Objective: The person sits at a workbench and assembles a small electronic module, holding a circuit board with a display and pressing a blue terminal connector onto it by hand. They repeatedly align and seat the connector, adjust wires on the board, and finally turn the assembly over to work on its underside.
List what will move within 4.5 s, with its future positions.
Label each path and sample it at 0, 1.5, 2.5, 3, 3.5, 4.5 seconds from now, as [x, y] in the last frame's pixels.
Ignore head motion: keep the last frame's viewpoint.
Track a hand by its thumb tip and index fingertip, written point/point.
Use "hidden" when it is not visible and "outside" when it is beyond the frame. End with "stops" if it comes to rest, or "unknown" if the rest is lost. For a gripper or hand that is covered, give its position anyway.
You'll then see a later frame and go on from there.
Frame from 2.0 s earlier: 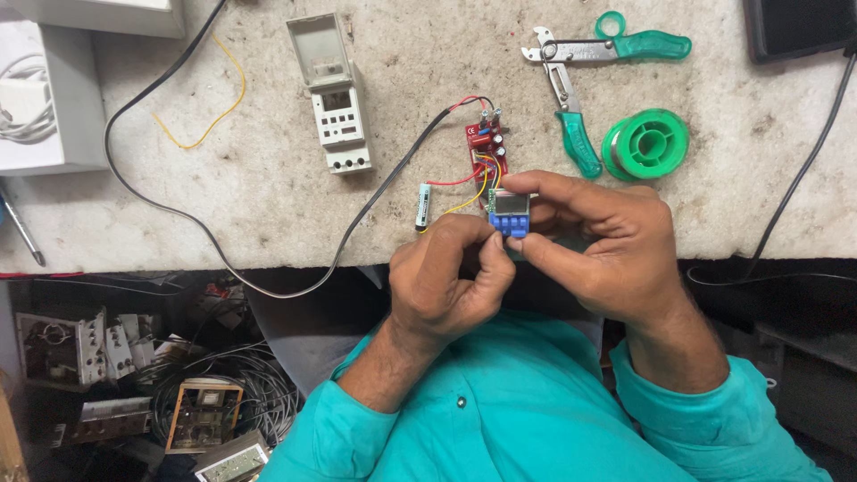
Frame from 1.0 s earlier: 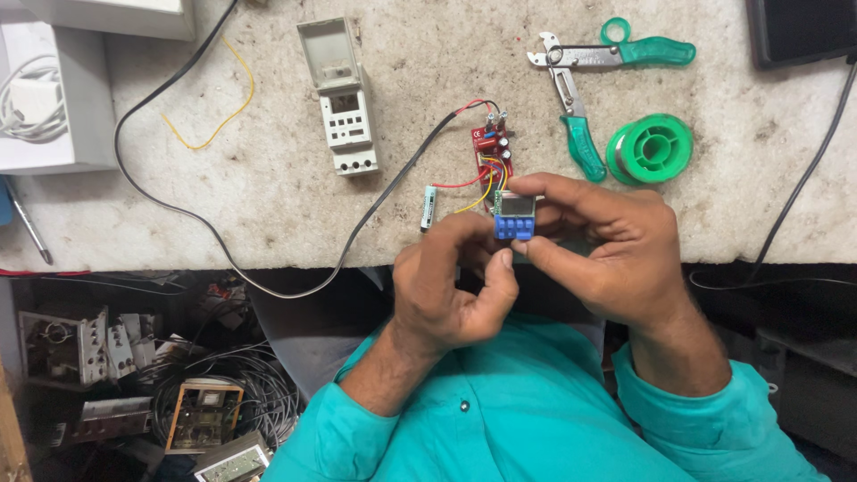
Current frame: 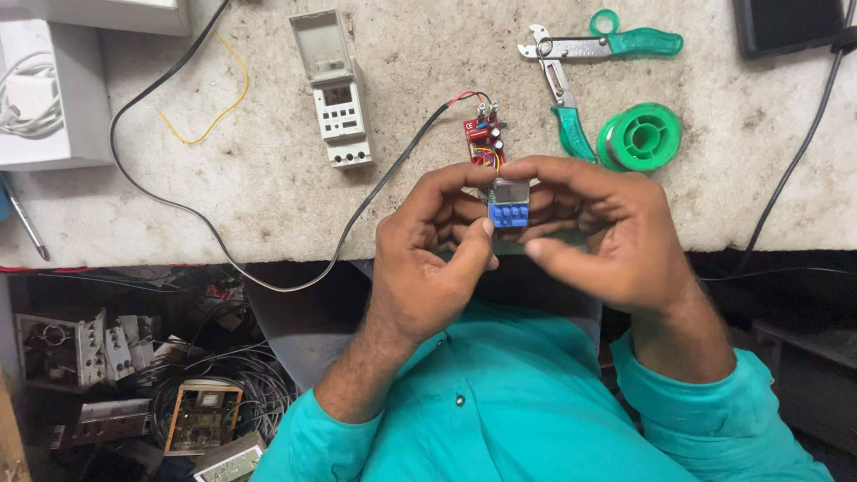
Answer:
right hand: [537, 244]/[510, 172] [524, 213]/[511, 172] [519, 219]/[512, 173] stops

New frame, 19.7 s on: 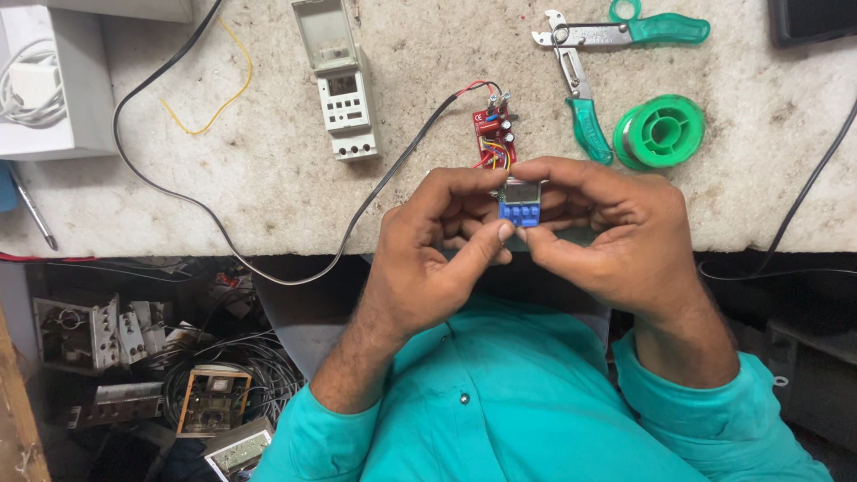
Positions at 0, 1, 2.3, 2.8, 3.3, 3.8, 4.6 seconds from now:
left hand: [504, 227]/[501, 175] [503, 228]/[493, 223] [501, 225]/[498, 225] stops

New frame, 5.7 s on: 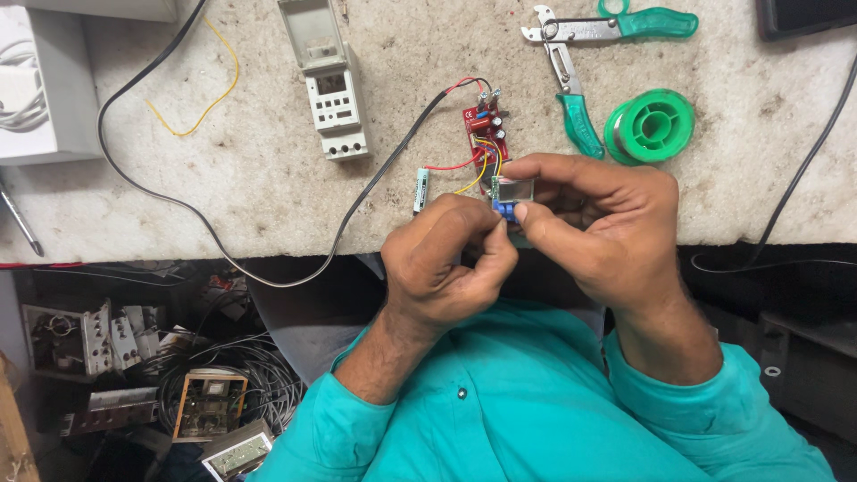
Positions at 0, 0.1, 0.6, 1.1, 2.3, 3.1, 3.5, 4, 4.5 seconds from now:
left hand: [499, 222]/[493, 224] [498, 223]/[493, 224] [499, 221]/[494, 225] [497, 220]/[491, 224] [494, 217]/[489, 204] [495, 211]/[484, 216] [493, 224]/[481, 213] [496, 228]/[487, 217] [491, 228]/[489, 220]
right hand: [526, 212]/[516, 173] [526, 211]/[516, 171] [516, 209]/[513, 167] [516, 211]/[513, 169] [524, 229]/[512, 165] stops

